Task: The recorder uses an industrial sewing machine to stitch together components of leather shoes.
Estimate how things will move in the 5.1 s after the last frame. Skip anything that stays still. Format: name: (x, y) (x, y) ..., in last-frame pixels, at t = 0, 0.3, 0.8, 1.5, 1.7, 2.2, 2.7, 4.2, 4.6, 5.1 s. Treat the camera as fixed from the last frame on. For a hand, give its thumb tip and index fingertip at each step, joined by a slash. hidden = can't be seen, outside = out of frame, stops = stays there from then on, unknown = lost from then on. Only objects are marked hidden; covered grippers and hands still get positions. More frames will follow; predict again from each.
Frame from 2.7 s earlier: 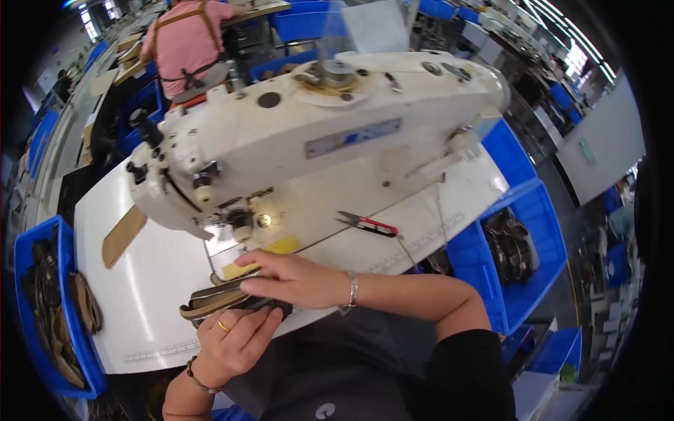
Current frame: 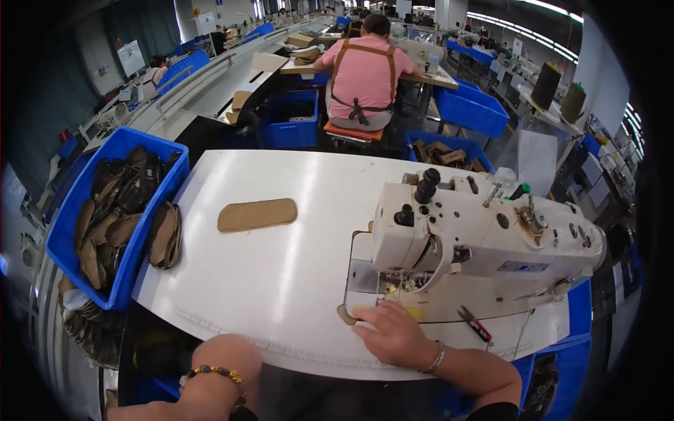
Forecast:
tan oval fabric panel: (257, 215) (257, 215) (259, 217) (290, 258) (328, 291) stops
dark plaid zippered piece: (165, 236) (165, 236) (165, 236) (165, 236) (165, 236) (159, 236) (163, 239) (349, 342) (345, 356) (357, 355)
right hand: (367, 335)/(358, 329) (365, 337)/(358, 330) (363, 338)/(357, 331) (359, 339)/(351, 320) (356, 351)/(354, 317) (359, 347)/(357, 316) (358, 346)/(358, 315) (365, 337)/(355, 332) (357, 361)/(352, 359) (354, 363)/(356, 362)

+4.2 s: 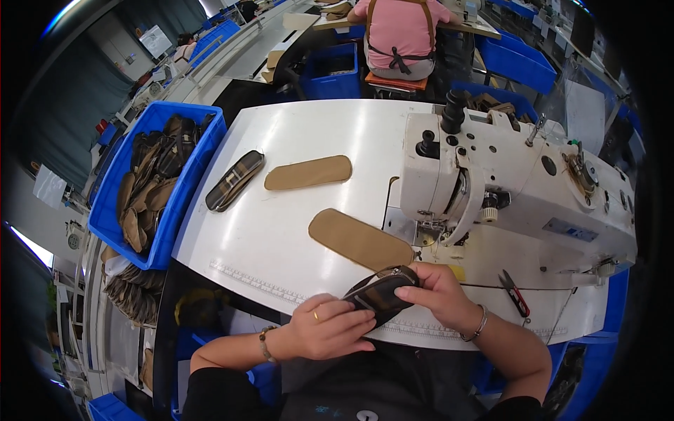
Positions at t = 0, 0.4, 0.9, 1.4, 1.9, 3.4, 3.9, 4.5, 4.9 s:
dark plaid zippered piece: (377, 296) (370, 312) (382, 313) (359, 323) (363, 318) (354, 249) stops
left hand: (363, 330)/(366, 315) (367, 291)/(370, 296) (378, 310)/(369, 301) (366, 301)/(370, 307) (365, 293)/(368, 293) (403, 241)/(402, 241) (403, 248)/(404, 245) (402, 246)/(402, 243) (403, 243)/(403, 239)
right hand: (399, 294)/(390, 287) (387, 319)/(383, 316) (384, 321)/(387, 321) (378, 333)/(389, 331) (379, 321)/(382, 309) (411, 281)/(410, 269) (413, 287)/(407, 268) (414, 288)/(409, 272) (414, 293)/(411, 273)

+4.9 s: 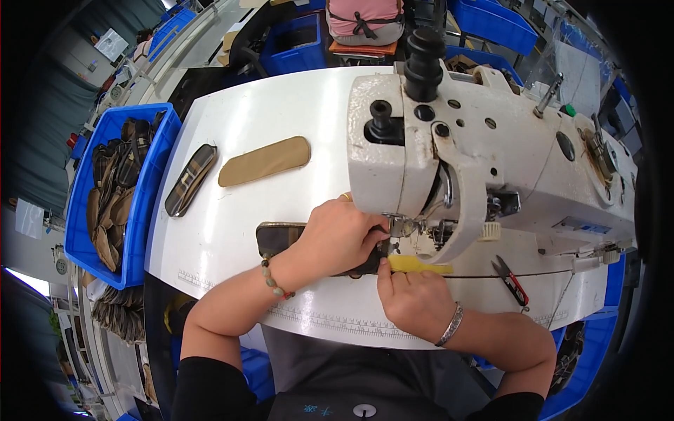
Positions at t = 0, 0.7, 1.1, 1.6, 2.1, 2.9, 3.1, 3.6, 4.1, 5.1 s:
tan oval fabric panel: hidden hidden hidden hidden (294, 199) (280, 207) (283, 206) (291, 200) (295, 193) (290, 206)
dark plaid zippered piece: (319, 249) (334, 231) (332, 226) (329, 221) (329, 225) (324, 206) (326, 209) (328, 226) (325, 223) (327, 229)
left hand: (378, 232)/(378, 227) (376, 201)/(384, 188) (376, 200)/(387, 182) (364, 225)/(367, 205) (367, 230)/(367, 220) (378, 226)/(381, 218) (377, 229)/(376, 222) (384, 239)/(386, 215) (377, 230)/(386, 220) (379, 225)/(385, 214)
right hand: (395, 286)/(390, 264) (412, 256)/(397, 230) (402, 247)/(396, 235) (407, 240)/(396, 228) (404, 233)/(408, 227) (406, 231)/(406, 228) (408, 233)/(406, 232) (405, 239)/(397, 230) (419, 243)/(417, 237) (414, 243)/(405, 233)

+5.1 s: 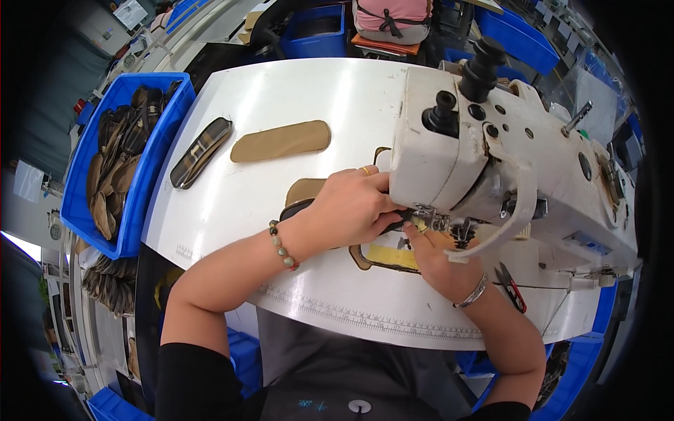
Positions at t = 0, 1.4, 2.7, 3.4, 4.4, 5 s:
tan oval fabric panel: (304, 189) (319, 269) hidden hidden hidden hidden
dark plaid zippered piece: (337, 217) (359, 261) (368, 274) (380, 254) (377, 250) (370, 252)
left hand: (391, 219)/(398, 209) (393, 218)/(397, 195) (369, 250)/(395, 234) (344, 292)/(386, 257) (368, 259)/(393, 224) (344, 260)/(368, 219)
right hand: (421, 242)/(414, 230) (408, 258)/(398, 239) (392, 289)/(401, 281) (378, 303)/(390, 301) (394, 283)/(399, 281) (391, 282)/(398, 281)

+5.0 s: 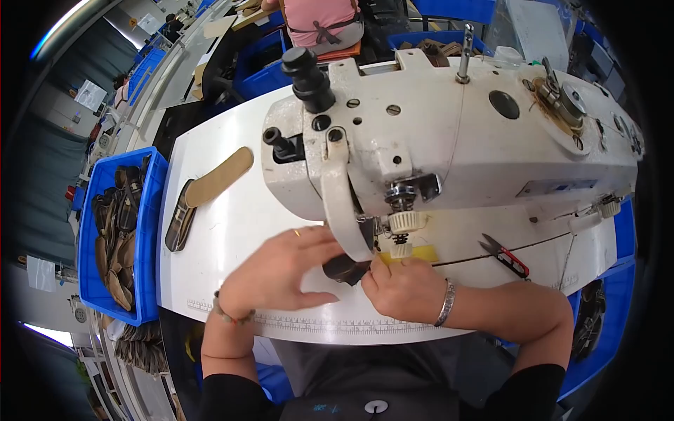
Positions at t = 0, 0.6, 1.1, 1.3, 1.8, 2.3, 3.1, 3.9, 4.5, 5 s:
tan oval fabric panel: hidden hidden (321, 192) (321, 181) (324, 195) (316, 186) (319, 179) (304, 178) (293, 178) hidden
dark plaid zippered piece: (349, 263) (356, 239) (360, 234) (358, 230) (359, 224) (356, 223) (353, 214) (330, 204) (344, 231) (353, 239)
left hand: (324, 278)/(333, 234) (346, 277)/(368, 253) (345, 250)/(360, 230) (340, 243)/(351, 223) (355, 254)/(343, 249) (347, 238)/(350, 228) (356, 245)/(359, 231) (350, 246)/(348, 229) (365, 256)/(363, 226) (353, 251)/(358, 232)
right hand: (377, 285)/(383, 283) (379, 293)/(380, 278) (385, 262)/(382, 253) (385, 245)/(383, 238) (389, 237)/(390, 241) (388, 234)/(387, 237) (385, 236)/(391, 241) (386, 238)/(385, 238) (379, 238)/(381, 233) (387, 267)/(376, 252)

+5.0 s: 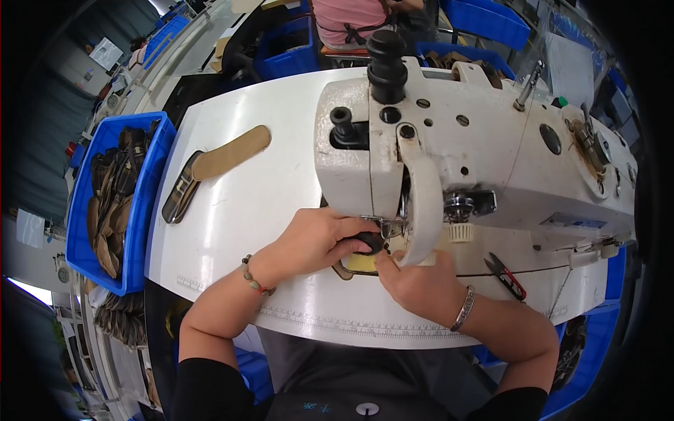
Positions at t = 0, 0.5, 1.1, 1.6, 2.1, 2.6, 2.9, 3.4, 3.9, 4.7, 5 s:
dark plaid zippered piece: (364, 238) (371, 240) (370, 226) (366, 222) (368, 223) (344, 160) (341, 158) (326, 154) (315, 167) (304, 212) (304, 210)
left hand: (363, 249)/(371, 231) (366, 259)/(378, 239) (374, 238)/(381, 222) (374, 232)/(377, 211) (372, 234)/(376, 211) (375, 232)/(378, 217) (376, 232)/(379, 213) (378, 221)/(381, 200) (377, 222)/(381, 202) (374, 221)/(376, 197) (371, 219)/(372, 199)
right hand: (393, 271)/(384, 254) (395, 277)/(385, 256) (393, 260)/(385, 240) (398, 258)/(385, 237) (398, 256)/(389, 242) (400, 252)/(389, 231) (399, 252)/(390, 234) (394, 248)/(391, 243) (396, 250)/(393, 248) (384, 275)/(379, 263) (383, 274)/(378, 260)

